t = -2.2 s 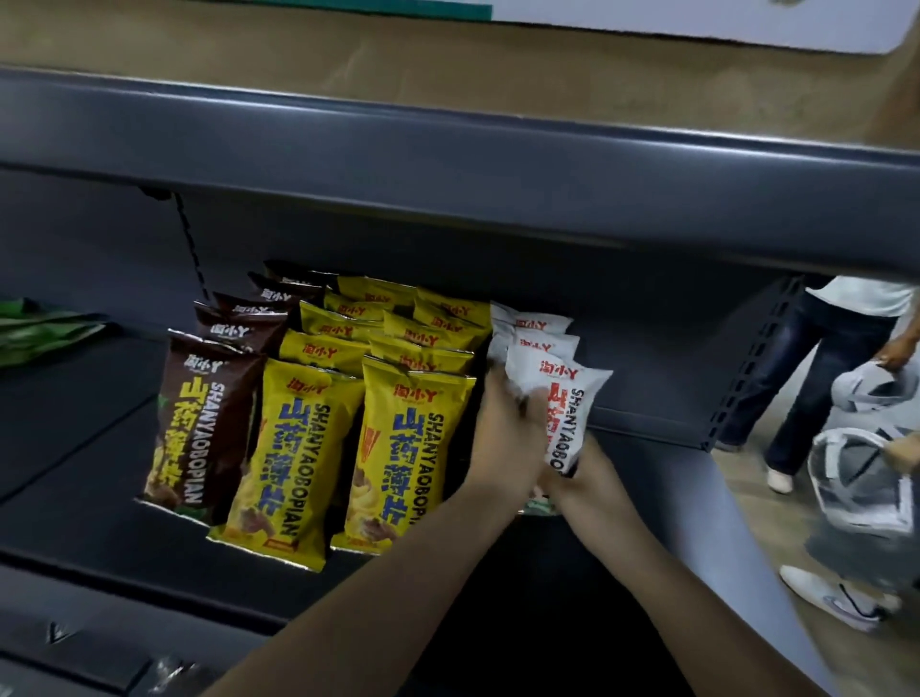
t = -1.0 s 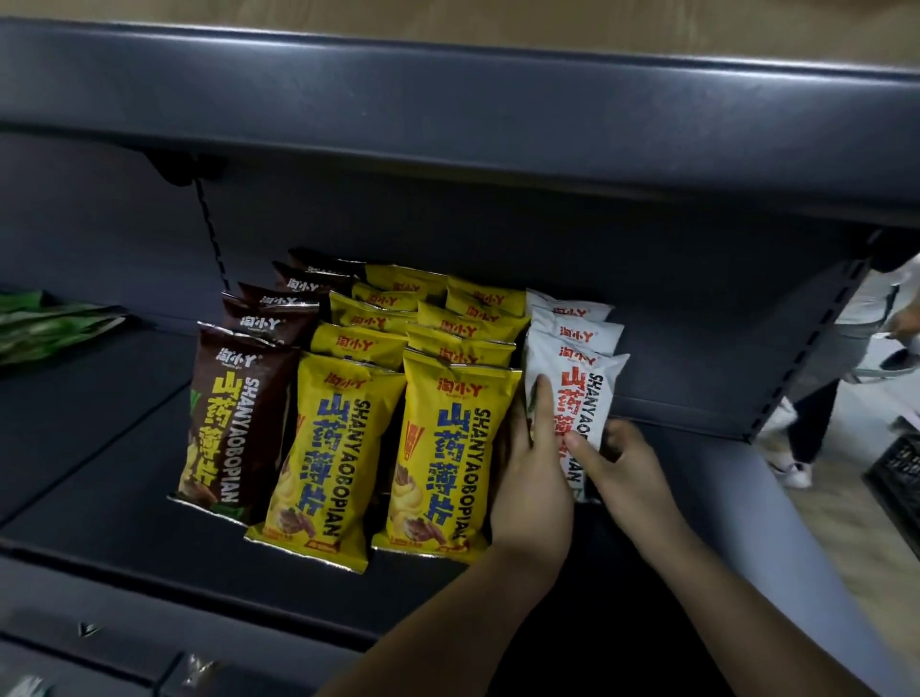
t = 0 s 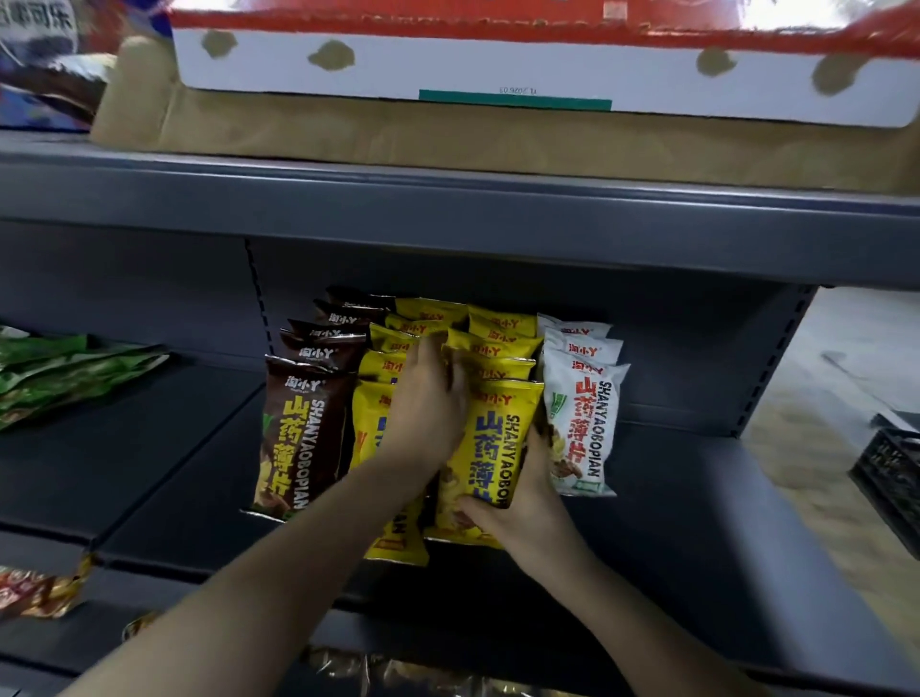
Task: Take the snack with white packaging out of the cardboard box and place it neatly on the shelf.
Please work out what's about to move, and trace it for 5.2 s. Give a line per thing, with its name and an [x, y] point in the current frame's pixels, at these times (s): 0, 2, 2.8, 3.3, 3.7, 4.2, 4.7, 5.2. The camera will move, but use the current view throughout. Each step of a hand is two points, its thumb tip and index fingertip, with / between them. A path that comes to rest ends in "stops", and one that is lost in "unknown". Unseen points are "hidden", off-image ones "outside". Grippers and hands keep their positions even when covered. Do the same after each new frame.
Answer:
left hand: [454, 352]/[446, 337] [453, 312]/[459, 317] [396, 543]/[399, 449] [375, 542]/[405, 443] [536, 636]/[569, 601] outside outside outside
right hand: [453, 506]/[497, 420] [462, 466]/[499, 435] [442, 505]/[505, 434] [450, 497]/[494, 455] [637, 634]/[602, 616] outside outside outside

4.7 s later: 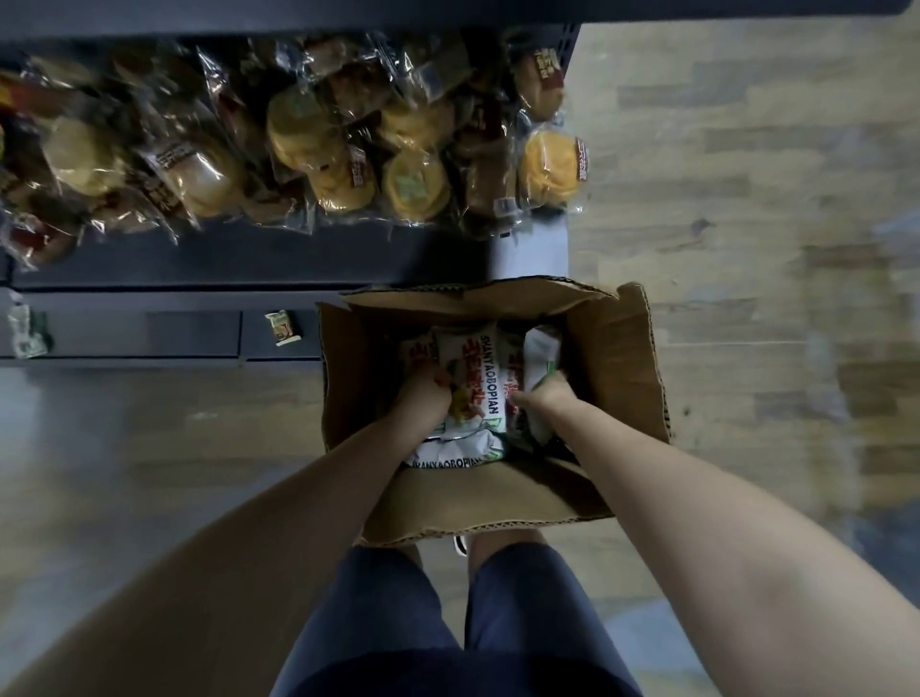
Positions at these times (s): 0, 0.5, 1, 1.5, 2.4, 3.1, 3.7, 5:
white yam chip bag: [536, 381] [489, 366] [463, 381] [441, 393] [424, 372] [444, 388] hidden hidden
white yam chip bag: [471, 378] [473, 376] [474, 374] [485, 375] [491, 377] [538, 384] [695, 557] outside
left hand: [436, 384]/[443, 389] [494, 358]/[482, 362] unknown
right hand: [508, 395]/[545, 382] [456, 393]/[497, 367] [467, 374]/[510, 364] [535, 364]/[536, 363] [472, 409]/[518, 346] [510, 395]/[517, 368] unknown

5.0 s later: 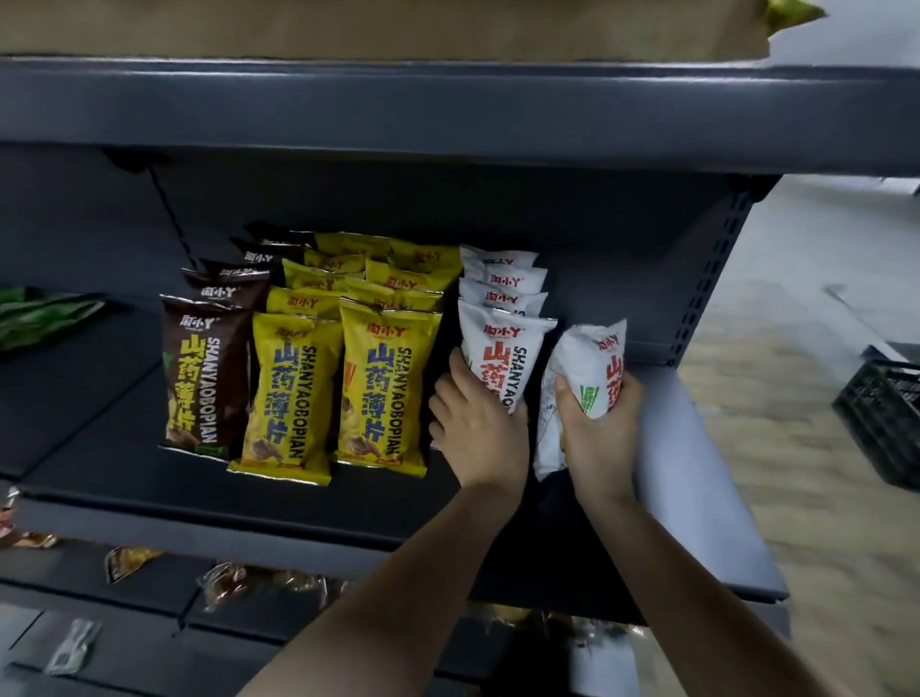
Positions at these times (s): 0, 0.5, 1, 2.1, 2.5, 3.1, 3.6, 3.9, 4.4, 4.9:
white yam chip bag: [500, 377] [501, 375] [502, 379] [500, 312] stops
white yam chip bag: [581, 395] [579, 392] [581, 393] [503, 399] [482, 378] [479, 393] [478, 387] [479, 389] [462, 395] [467, 399]
left hand: [526, 400]/[454, 358] [526, 412]/[450, 358] [528, 380]/[529, 332] [510, 387]/[498, 347] [488, 392]/[457, 335] [478, 442]/[461, 365] [506, 341]/[443, 303] [501, 375]/[441, 323] [404, 410]/[359, 357] [395, 415]/[357, 369]
right hand: [561, 379]/[603, 367] [559, 379]/[593, 375] [560, 376]/[593, 374] [484, 437]/[532, 359] [463, 398]/[517, 352] [488, 429]/[497, 368] [476, 439]/[466, 414] [464, 438]/[463, 400] [452, 430]/[469, 387] [468, 426]/[504, 385]

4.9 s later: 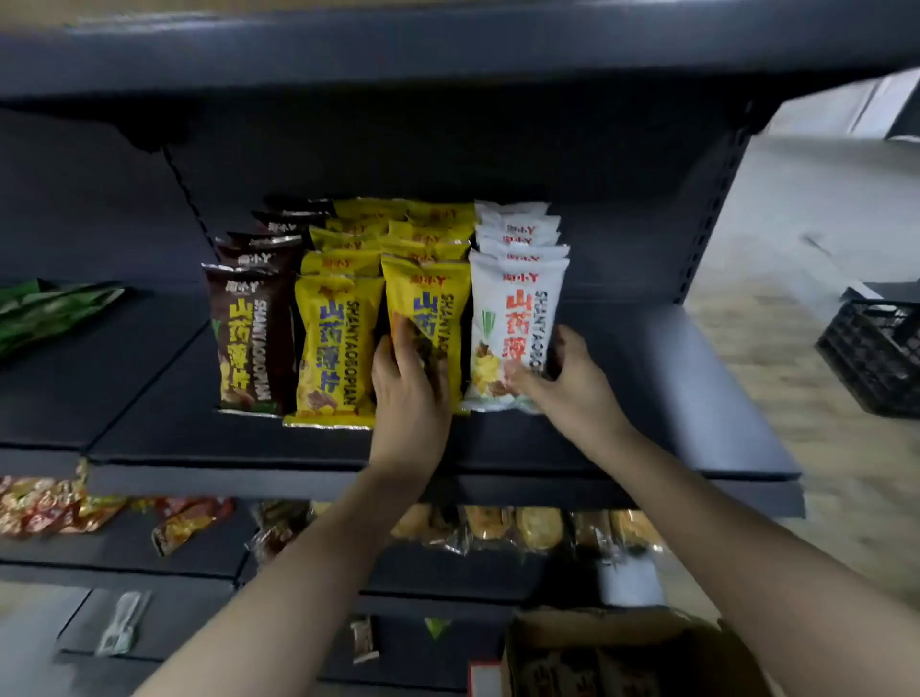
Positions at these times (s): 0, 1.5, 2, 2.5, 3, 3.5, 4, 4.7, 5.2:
white yam chip bag: hidden hidden outside outside outside [632, 676] [627, 685] [590, 446] [664, 326]
white yam chip bag: hidden outside outside outside outside outside [844, 635] [743, 441] [726, 334]
right hand: [508, 361]/[535, 325] outside outside [630, 690]/outside [640, 674]/[621, 672] [725, 651]/[720, 606] [828, 580]/[785, 479] [726, 382]/[750, 340] [722, 292]/[752, 275]

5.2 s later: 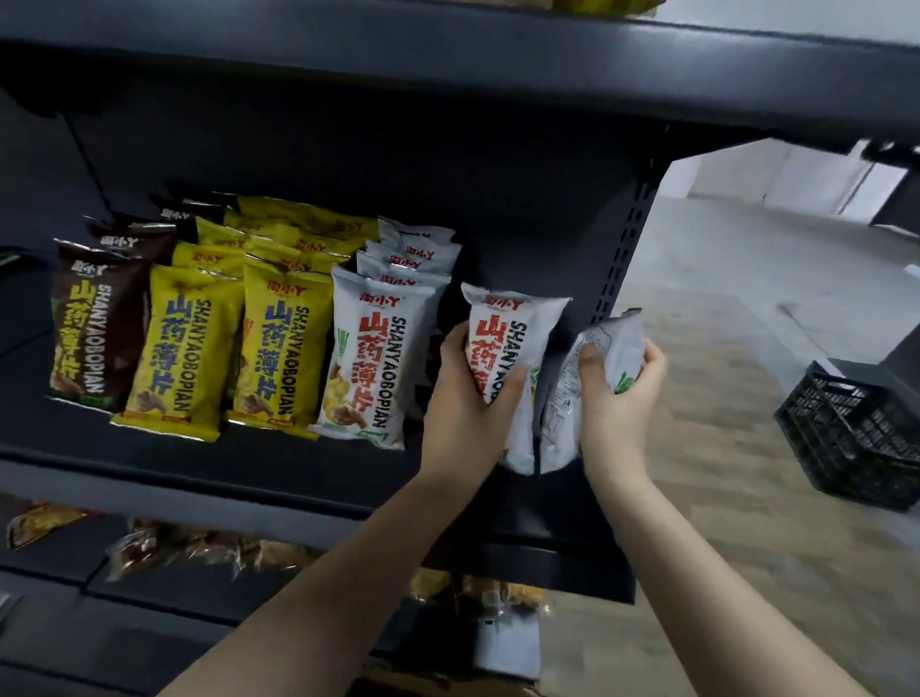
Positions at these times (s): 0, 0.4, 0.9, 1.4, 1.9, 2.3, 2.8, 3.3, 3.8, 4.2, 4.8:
white yam chip bag: [505, 371] [504, 307] [489, 289] [493, 289] [491, 287] [494, 249] [494, 249] [494, 249] [494, 249] [494, 249] hidden
white yam chip bag: [589, 388] [562, 354] [558, 350] [557, 352] [561, 351] [541, 313] [498, 314] [483, 304] [481, 304] [480, 317] hidden
left hand: [526, 366]/[479, 319] [512, 310]/[473, 273] [491, 298]/[454, 285] [503, 318]/[477, 278] [501, 305]/[488, 279] [552, 315]/[552, 310] [487, 319]/[475, 291] [498, 363]/[456, 310] [499, 363]/[440, 295] [509, 396]/[515, 352] outside
right hand: [585, 344]/[624, 331] [546, 338]/[575, 327] [544, 338]/[564, 338] [543, 339]/[564, 334] [545, 338]/[567, 334] [535, 333]/[536, 322] [487, 337]/[491, 319] [484, 284]/[498, 266] [480, 278]/[495, 281] [536, 357]/[515, 363] outside

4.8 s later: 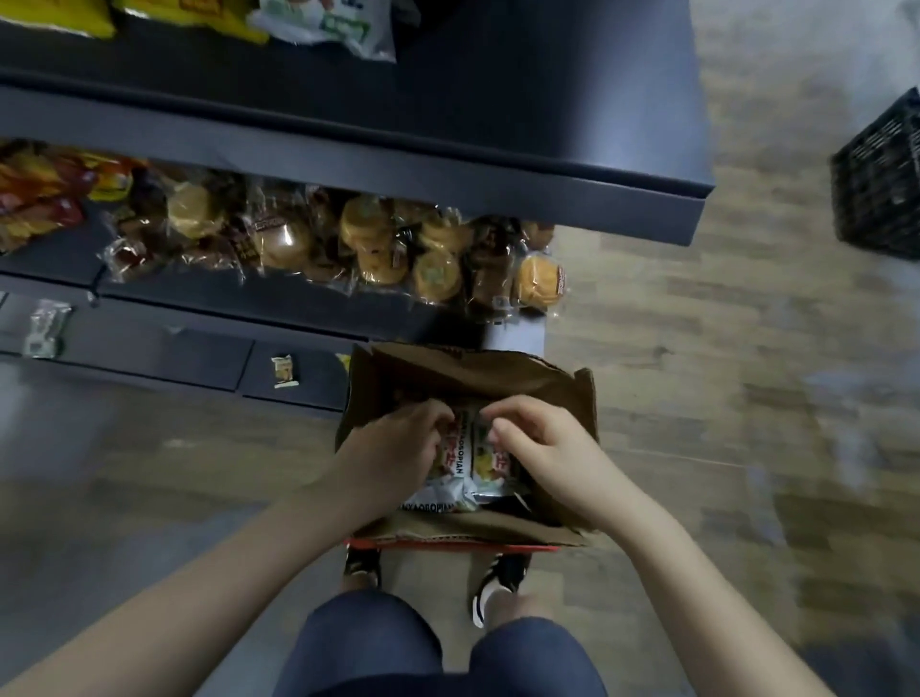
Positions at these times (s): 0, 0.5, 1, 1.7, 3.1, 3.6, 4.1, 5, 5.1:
white yam chip bag: [438, 499] [438, 499] [438, 485] [452, 456] hidden [444, 430] [420, 403] outside outside
white yam chip bag: [456, 448] [456, 448] [456, 448] hidden hidden [481, 440] [508, 423] outside outside
left hand: [438, 426]/[451, 410] [424, 483]/[427, 474] [433, 468]/[423, 459] [456, 412]/[437, 419] unknown
right hand: [490, 420]/[472, 414] [449, 493]/[447, 475] [458, 478]/[451, 468] [450, 438]/[451, 442] unknown

